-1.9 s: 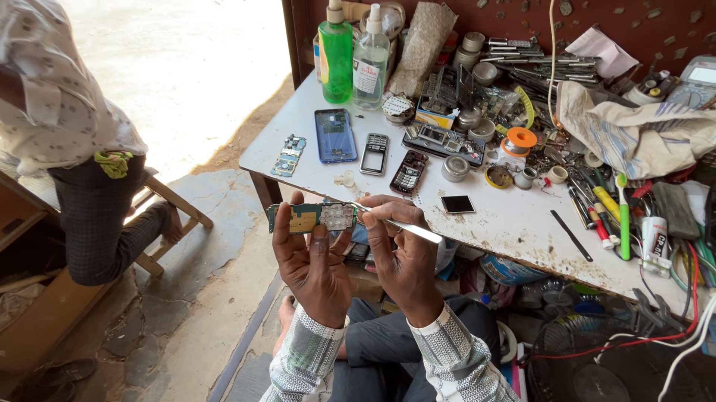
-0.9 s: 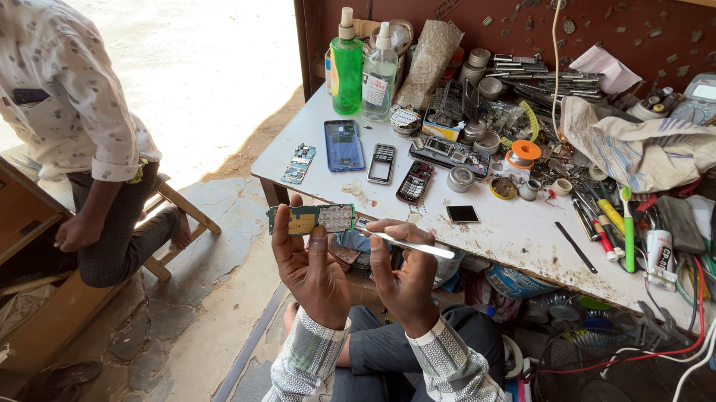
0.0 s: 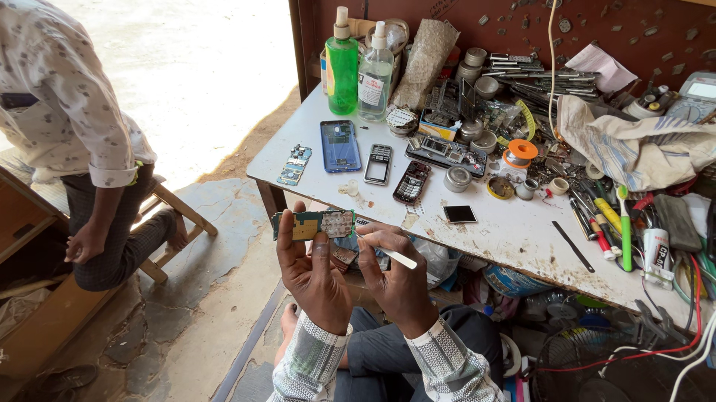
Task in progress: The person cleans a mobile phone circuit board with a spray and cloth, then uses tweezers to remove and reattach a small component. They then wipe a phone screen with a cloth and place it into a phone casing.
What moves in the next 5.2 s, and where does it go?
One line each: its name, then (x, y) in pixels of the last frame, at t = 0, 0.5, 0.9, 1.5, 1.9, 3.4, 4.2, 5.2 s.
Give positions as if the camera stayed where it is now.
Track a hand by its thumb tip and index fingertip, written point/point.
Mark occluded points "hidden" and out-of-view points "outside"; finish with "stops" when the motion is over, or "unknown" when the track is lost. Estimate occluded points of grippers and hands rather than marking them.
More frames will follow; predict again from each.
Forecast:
green phone circuit board with white keypad contacts: (314, 224) (344, 250) (387, 275) (387, 277) (384, 286) (419, 303) (416, 320) (405, 324)
silver tweezers: (386, 250) (549, 228) (554, 238) stops
left hand: (322, 238)/(289, 213) (350, 264)/(322, 232) (388, 287)/(368, 253) (396, 297)/(340, 256) (393, 301)/(349, 257) (407, 326)/(395, 299) (408, 329)/(406, 326) (403, 335)/(392, 306)
right hand: (361, 244)/(371, 236) (548, 255)/(563, 237) (508, 271)/(521, 249) (406, 297)/(407, 296) (403, 306)/(405, 298) (417, 319)/(413, 319) (414, 338)/(411, 341) (405, 340)/(405, 339)

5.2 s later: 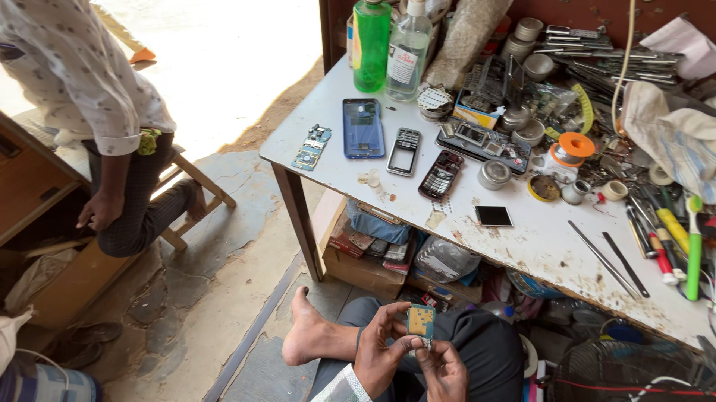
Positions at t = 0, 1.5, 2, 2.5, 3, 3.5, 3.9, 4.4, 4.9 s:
green phone circuit board with white keypad contacts: (420, 327) (450, 334) (463, 347) (482, 340) (498, 348) (558, 283) (568, 254) (566, 248) (566, 248)
black and silver phone front casing with keypad: (404, 151) (404, 151) (404, 151) (404, 151) (404, 151) (408, 147) (413, 126) (420, 105) (355, 350)
left hand: (416, 340)/(406, 308) (431, 312)/(430, 295) (408, 179)/(401, 158) (448, 250)/(456, 227) (449, 187)/(455, 166) (421, 181)/(404, 151) (402, 140)/(395, 149) (383, 88)/(381, 99) (354, 307)/(359, 311)
right hand: (418, 344)/(418, 341) (470, 360)/(446, 343) (483, 373)/(453, 351) (505, 371)/(463, 353) (514, 380)/(481, 354) (554, 320)/(573, 307) (565, 270)/(583, 265) (465, 201)/(483, 176) (434, 193)/(455, 178)

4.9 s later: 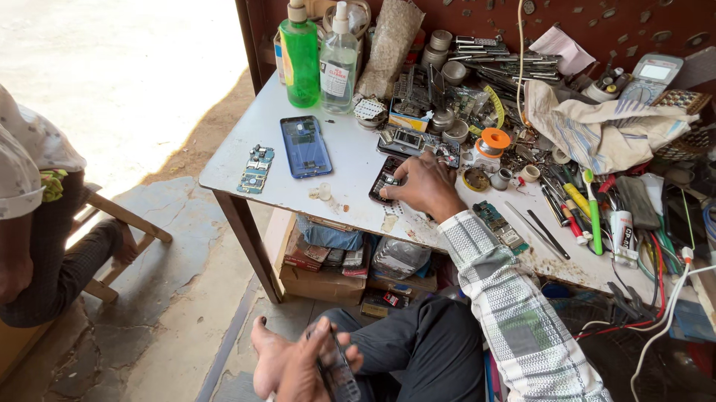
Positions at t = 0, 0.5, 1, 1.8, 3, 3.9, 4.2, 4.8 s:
black and silver phone front casing with keypad: (333, 363) (349, 386) (344, 383) (373, 338) (378, 329) (386, 328) (387, 328) (385, 334)
maroon phone frame: (387, 180) (384, 186) (386, 185) (405, 191) stops
left hand: (325, 321)/(330, 324) (336, 354)/(345, 351) (303, 353)/(336, 336) (326, 319)/(365, 297) (335, 322)/(366, 290) (397, 358)/(369, 307) (398, 363)/(367, 306) (389, 351)/(382, 315)
right hand: (383, 197)/(399, 180) (384, 197)/(393, 172) (388, 183)/(393, 172) (503, 233)/(519, 214) (419, 341)/(425, 304) (414, 352)/(411, 341) (413, 353)/(410, 342) (408, 362)/(407, 352)

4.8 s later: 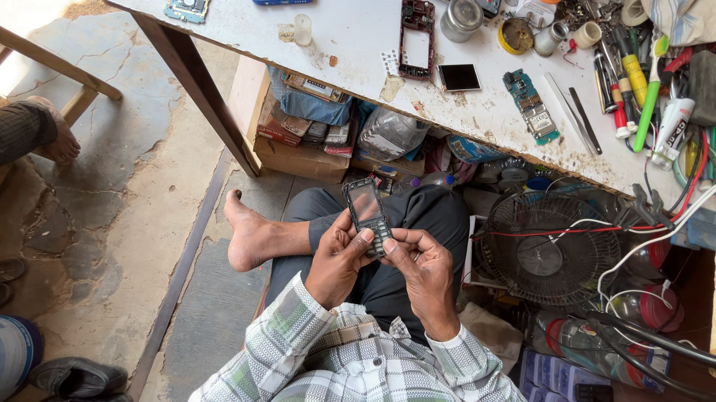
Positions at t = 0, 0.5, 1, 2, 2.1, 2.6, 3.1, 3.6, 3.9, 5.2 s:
black and silver phone front casing with keypad: (368, 217) (369, 220) (362, 224) (381, 216) (380, 214) (368, 217) (355, 224) (357, 211) (357, 117) (370, 42)
small black phone screen: (459, 77) (459, 77) (459, 77) (459, 77) (459, 77) (459, 77) (455, 75) (447, 143) (464, 172) (393, 173)
left hand: (370, 233)/(366, 196) (370, 228)/(371, 198) (379, 233)/(369, 203) (389, 241)/(372, 191) (390, 239)/(378, 190) (384, 241)/(358, 182) (369, 239)/(336, 175) (374, 218)/(351, 165) (369, 108)/(329, 48) (380, 179)/(391, 145)
right hand: (390, 245)/(389, 234) (391, 247)/(390, 240) (389, 251)/(385, 243) (403, 244)/(402, 235) (403, 245)/(401, 236) (446, 198)/(467, 174) (469, 95)/(466, 37) (460, 167)/(488, 100) (471, 199)/(511, 141) outside

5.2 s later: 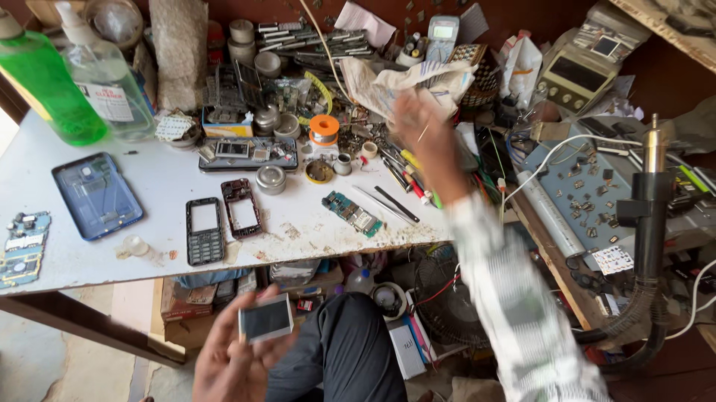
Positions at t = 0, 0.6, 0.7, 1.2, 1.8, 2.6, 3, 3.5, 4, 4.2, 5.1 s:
small black phone screen: (266, 319) (246, 390) (241, 389) outside outside outside (264, 391) (274, 374) (272, 366) (265, 374) (221, 388)
white cloth with blue stripes: (408, 86) (417, 68) (441, 67) (374, 314) (228, 364) (277, 376) (285, 382) (276, 389) (275, 363) (270, 370) (221, 391)
left hand: (251, 334)/(255, 296) (239, 360)/(266, 337) (218, 370)/(240, 340) outside outside outside/(260, 380) (258, 400)/(264, 369) (270, 396)/(265, 363) outside/(243, 368) outside/(229, 370) outside/(197, 372)
right hand: (402, 101)/(393, 93) outside (517, 1)/outside (419, 252)/(407, 211) (279, 352)/(260, 342) (294, 358)/(271, 362) (287, 386)/(273, 381) (289, 371)/(279, 368) (297, 348)/(285, 341) (288, 358)/(275, 349) (228, 368)/(216, 363)

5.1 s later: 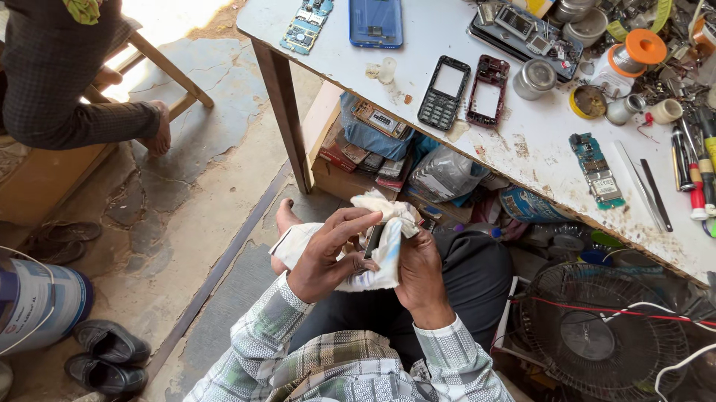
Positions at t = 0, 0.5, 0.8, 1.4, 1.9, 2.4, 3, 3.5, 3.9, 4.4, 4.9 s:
small black phone screen: (375, 240) (371, 231) (375, 231) hidden hidden hidden (385, 232) (388, 232) (388, 225) (388, 230) hidden
white cloth with blue stripes: (375, 242) (371, 241) (374, 240) (373, 228) (375, 234) (376, 231) (375, 245) (378, 248) (373, 247) (371, 248) (367, 243)
left hand: (362, 263)/(377, 215) (366, 254)/(384, 215) (366, 254)/(382, 214) (374, 255)/(387, 214) (377, 258)/(383, 213) (369, 254)/(382, 208) (369, 257)/(382, 211) (371, 259)/(384, 211) (368, 253)/(381, 207) (365, 260)/(385, 214) (375, 265)/(383, 211)
right hand: (391, 230)/(382, 219) (386, 239)/(386, 217) (393, 228)/(389, 215) (393, 230)/(391, 212) (388, 231)/(391, 212) (399, 226)/(393, 212) (382, 248)/(389, 219) (384, 255)/(388, 220) (393, 242)/(388, 223) (377, 248)/(379, 220) (382, 237)/(382, 213)

